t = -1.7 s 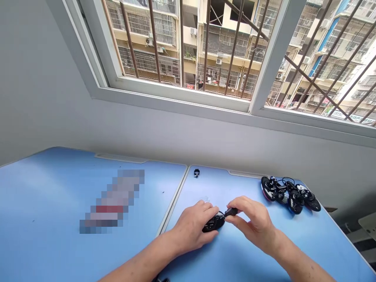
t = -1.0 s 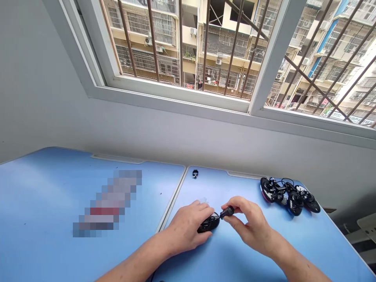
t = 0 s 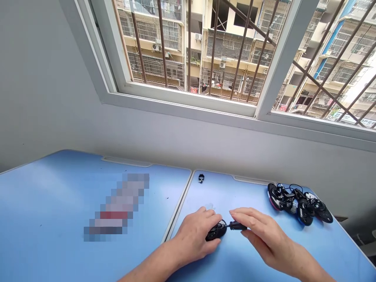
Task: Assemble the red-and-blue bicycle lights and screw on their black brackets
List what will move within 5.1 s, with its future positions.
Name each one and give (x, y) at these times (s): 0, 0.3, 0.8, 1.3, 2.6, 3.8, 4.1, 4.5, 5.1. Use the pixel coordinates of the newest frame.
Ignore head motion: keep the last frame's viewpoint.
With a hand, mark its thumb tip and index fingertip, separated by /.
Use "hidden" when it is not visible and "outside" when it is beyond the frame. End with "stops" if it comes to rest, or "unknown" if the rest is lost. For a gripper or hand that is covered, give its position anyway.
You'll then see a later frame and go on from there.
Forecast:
black-handled screwdriver: (236, 226) (236, 229) (237, 228) (238, 221) (239, 226) (245, 219) (241, 224) (237, 226) (236, 226)
right hand: (248, 232)/(231, 217) (243, 236)/(231, 225) (240, 232)/(237, 224) (247, 223)/(236, 212) (244, 229)/(239, 226) (250, 222)/(242, 212) (245, 228)/(237, 219) (241, 230)/(233, 221) (238, 231)/(231, 225)

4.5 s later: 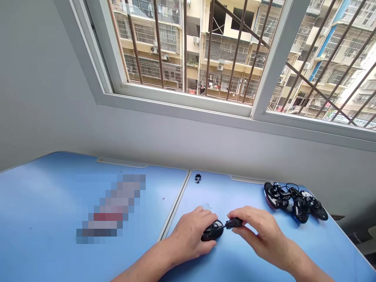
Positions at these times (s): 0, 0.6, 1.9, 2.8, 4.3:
right hand: (236, 227)/(228, 219) (233, 229)/(226, 223) (237, 229)/(225, 220) (230, 223)/(229, 219) (230, 227)/(228, 223)

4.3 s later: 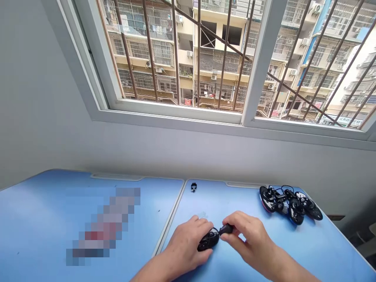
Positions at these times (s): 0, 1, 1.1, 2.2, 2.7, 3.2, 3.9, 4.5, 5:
black-handled screwdriver: (225, 230) (225, 239) (224, 236) (226, 237) (228, 224) (228, 234) (225, 232) (225, 232) (227, 240)
right hand: (225, 234)/(223, 231) (230, 240)/(220, 240) (228, 240)/(222, 239) (230, 239)/(218, 236) (228, 223)/(226, 223) (233, 240)/(219, 231) (227, 235)/(223, 235) (232, 236)/(216, 220) (233, 242)/(215, 239)

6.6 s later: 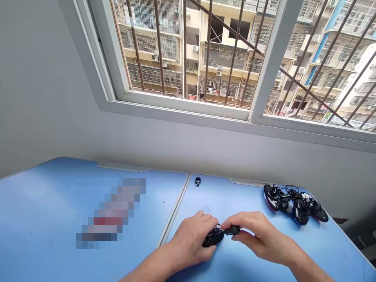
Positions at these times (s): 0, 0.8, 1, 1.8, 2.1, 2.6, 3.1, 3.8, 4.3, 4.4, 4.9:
black bicycle light with cable: (212, 237) (212, 235) (213, 235) (208, 222) (211, 222) (216, 224) (215, 221) (214, 220) (213, 222) stops
black-handled screwdriver: (231, 230) (231, 227) (236, 221) (243, 202) (243, 206) (247, 211) (247, 211) (247, 211) (247, 211) hidden hidden
left hand: (207, 245)/(216, 235) (207, 242)/(214, 236) (206, 243)/(213, 237) (204, 234)/(212, 215) (202, 233)/(208, 222) (202, 234)/(217, 207) (207, 225)/(217, 212) (204, 231)/(220, 211) (209, 233)/(217, 219) (208, 234)/(216, 219) (210, 236)/(218, 216)
right hand: (232, 235)/(222, 231) (231, 229)/(225, 228) (237, 221)/(232, 217) (249, 204)/(243, 205) (256, 213)/(247, 211) (225, 239)/(220, 213) (224, 232)/(218, 212) (231, 225)/(223, 229) (231, 229)/(217, 223) (227, 216)/(216, 207) (207, 186)/(192, 177)

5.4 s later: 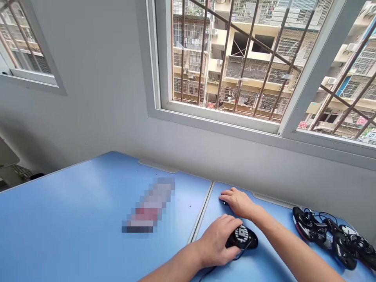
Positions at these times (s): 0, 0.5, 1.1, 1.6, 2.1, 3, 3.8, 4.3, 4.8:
black bicycle light with cable: (241, 237) (241, 242) (238, 237) (239, 237) (239, 236) (240, 239) (241, 240) (237, 231) (236, 231)
black mounting bracket: (224, 201) (237, 215) (249, 207) (246, 220) (243, 226) (242, 232) (244, 232) (240, 225) (237, 224)
small screw: hidden hidden (238, 214) (238, 214) (238, 214) (238, 214) (238, 214) (238, 214) (245, 218)
left hand: (236, 251)/(244, 232) (234, 253)/(244, 238) (230, 249)/(242, 230) (236, 245)/(245, 234) (235, 241)/(244, 235) (242, 240)/(247, 235) (241, 238)/(239, 239) (238, 230)/(238, 232) (238, 228)/(238, 231)
right hand: (229, 202)/(220, 203) (240, 217)/(232, 217) (245, 211)/(244, 205) (240, 218)/(244, 218) (240, 223)/(236, 220) (245, 232)/(238, 233) (243, 215)/(235, 209) (242, 213)/(238, 218) (248, 221)/(238, 224)

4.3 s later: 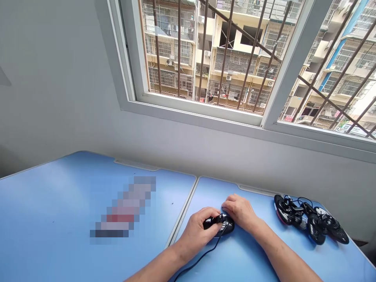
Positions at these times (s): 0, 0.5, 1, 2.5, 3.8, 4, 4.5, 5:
right hand: (227, 206)/(223, 211) (229, 214)/(220, 218) (227, 214)/(217, 217) (228, 220)/(215, 219) (224, 213)/(220, 214) (224, 213)/(220, 214) stops

